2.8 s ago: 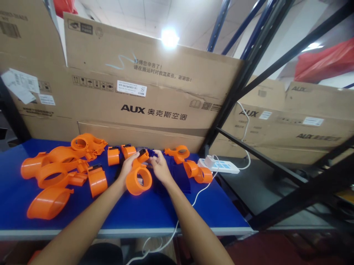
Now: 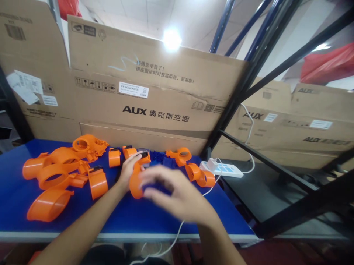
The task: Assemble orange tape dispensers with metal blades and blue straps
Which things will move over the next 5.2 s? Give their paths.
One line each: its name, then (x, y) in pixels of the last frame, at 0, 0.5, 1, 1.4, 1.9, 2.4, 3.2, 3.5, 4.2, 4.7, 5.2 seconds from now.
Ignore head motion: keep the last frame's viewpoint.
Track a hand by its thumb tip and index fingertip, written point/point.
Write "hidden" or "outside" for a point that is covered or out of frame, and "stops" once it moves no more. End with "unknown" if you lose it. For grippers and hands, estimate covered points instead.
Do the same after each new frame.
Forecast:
orange tape dispenser: (137, 177) (145, 180) (145, 179) (150, 180) (146, 180) (145, 181) (145, 189) (148, 193) (148, 185) (145, 187) (139, 175)
small blue plastic clip: hidden (157, 155) (153, 157) (153, 157) (151, 159) (150, 160) (152, 158) hidden hidden hidden hidden
left hand: (142, 155)/(142, 152) (145, 157)/(143, 152) (144, 157)/(142, 154) (149, 162)/(144, 156) (146, 161)/(143, 155) (145, 160)/(143, 154) (151, 165)/(146, 151) (154, 170)/(149, 152) (150, 161)/(151, 159) (150, 163)/(150, 160) (134, 149)/(139, 153)
right hand: (147, 192)/(136, 179) (153, 158)/(155, 153) (152, 159)/(150, 156) (154, 160)/(155, 160) (152, 162)/(152, 163) (151, 162)/(151, 164) (156, 157)/(154, 150) (155, 158)/(150, 153) (156, 156)/(155, 154) (152, 159)/(155, 155) (156, 166)/(156, 163)

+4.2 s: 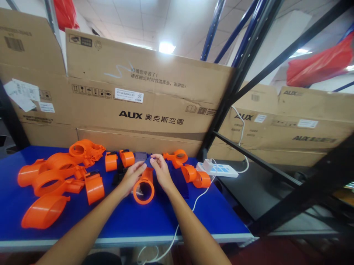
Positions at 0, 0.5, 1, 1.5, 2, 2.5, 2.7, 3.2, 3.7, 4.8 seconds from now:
orange tape dispenser: (144, 187) (141, 189) (135, 178) (134, 177) (136, 181) (138, 186) (139, 187) (139, 183) (144, 171) (134, 158)
dark blue strap: hidden hidden (158, 186) (158, 186) (159, 184) (160, 165) (157, 163) (146, 159) (145, 160) (143, 163)
left hand: (146, 164)/(147, 162) (146, 166)/(147, 162) (130, 153)/(135, 156) (127, 153)/(133, 155) unknown
right hand: (152, 159)/(151, 157) (148, 162)/(150, 158) (152, 168)/(152, 165) (155, 175)/(154, 171) (158, 172)/(155, 168) (160, 163)/(158, 161) (155, 160)/(154, 154) (148, 160)/(144, 153) (150, 162)/(148, 155) (144, 172)/(145, 156)

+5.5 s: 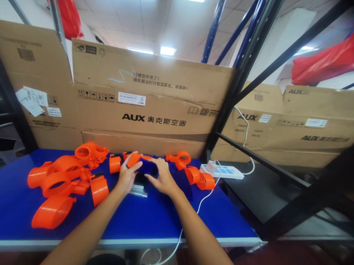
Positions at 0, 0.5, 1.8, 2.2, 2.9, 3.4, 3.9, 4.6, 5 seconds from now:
orange tape dispenser: (138, 160) (138, 160) (151, 167) (152, 162) (123, 164) (104, 165) (104, 165) (100, 164) (100, 164)
orange tape dispenser: (86, 151) (86, 151) (86, 151) (86, 151) (85, 148) (88, 145) (92, 140) (108, 137) (142, 161)
dark blue strap: (148, 167) (147, 167) (150, 158) (149, 154) (120, 153) hidden hidden hidden hidden
left hand: (141, 162)/(136, 152) (141, 162)/(135, 153) (144, 162)/(145, 160) (147, 162)/(142, 154) (94, 146)/(83, 136) (92, 148)/(83, 137) (96, 143)/(84, 131) (112, 141)/(100, 130) (145, 165)/(137, 160)
right hand: (147, 174)/(148, 160) (147, 175)/(147, 160) (160, 157)/(151, 160) (156, 159)/(153, 155) (127, 157)/(125, 155) (106, 155)/(103, 162) (109, 156)/(102, 163) (133, 150)/(135, 151) (153, 149)/(154, 149)

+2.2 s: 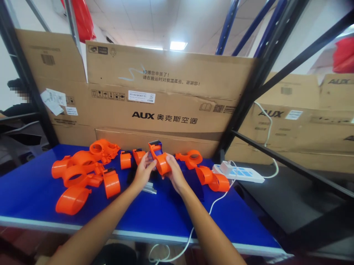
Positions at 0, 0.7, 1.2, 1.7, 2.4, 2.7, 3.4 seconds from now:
orange tape dispenser: (161, 160) (133, 161) (115, 162) (115, 161) (111, 160) stops
orange tape dispenser: (100, 146) (99, 145) (101, 142) (104, 138) (120, 135) (151, 158) (160, 169)
dark blue strap: (158, 152) (130, 151) hidden hidden hidden hidden hidden
left hand: (156, 160)/(151, 152) (106, 143)/(96, 134) (104, 145)/(96, 135) (107, 140)/(97, 129) (123, 139)/(111, 128) (154, 163)/(146, 158) (125, 164)/(124, 164)
right hand: (166, 157)/(162, 154) (137, 155)/(135, 152) (117, 152)/(114, 159) (119, 153)/(114, 159) (142, 148)/(144, 149) (163, 148)/(163, 147) (163, 151)/(162, 152)

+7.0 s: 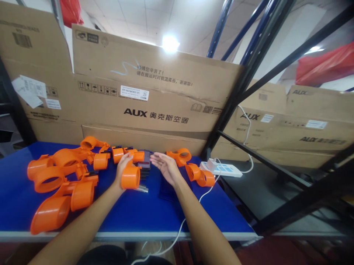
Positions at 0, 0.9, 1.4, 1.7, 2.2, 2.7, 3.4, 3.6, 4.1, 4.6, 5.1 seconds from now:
orange tape dispenser: (132, 172) (137, 180) (139, 178) (137, 177) (138, 178) (139, 180) (141, 176) (139, 176) stops
left hand: (134, 155)/(132, 154) (140, 160)/(139, 156) (139, 158)/(137, 156) (138, 158)/(136, 155) (139, 158)/(137, 154) (141, 161)/(139, 156) (138, 159)/(136, 154) (138, 158)/(136, 153) (141, 160)/(137, 154) (142, 161)/(139, 154) (141, 160)/(141, 156)
right hand: (159, 155)/(156, 153) (158, 155)/(161, 155) (156, 156)/(159, 157) (154, 158)/(156, 159) (155, 159)/(156, 161) (154, 160)/(155, 162) (158, 157)/(156, 155) (159, 157)/(155, 155) (156, 158)/(153, 156) (154, 161)/(150, 158) (154, 160)/(150, 156)

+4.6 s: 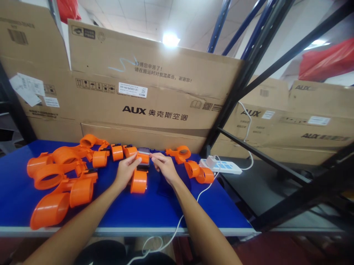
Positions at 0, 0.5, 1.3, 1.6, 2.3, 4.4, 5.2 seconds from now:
orange tape dispenser: (139, 177) (137, 176) (134, 171) (138, 173) (143, 179) (137, 175) (140, 180)
metal blade: (147, 154) (145, 152) (138, 149) (140, 150) hidden hidden hidden
black plastic blade clip: hidden hidden (149, 172) (154, 158) (146, 156) (142, 154) (141, 157)
left hand: (141, 159)/(138, 152) (140, 157)/(140, 153) (134, 153)/(133, 149) (137, 155)/(134, 150) (143, 159)/(141, 154) (139, 156)/(138, 152) (142, 158)/(141, 155)
right hand: (152, 158)/(149, 156) (153, 158)/(149, 153) (150, 175)/(149, 172) (154, 161)/(153, 156) (151, 161)/(150, 152) (157, 153)/(157, 158) (155, 154)/(153, 151)

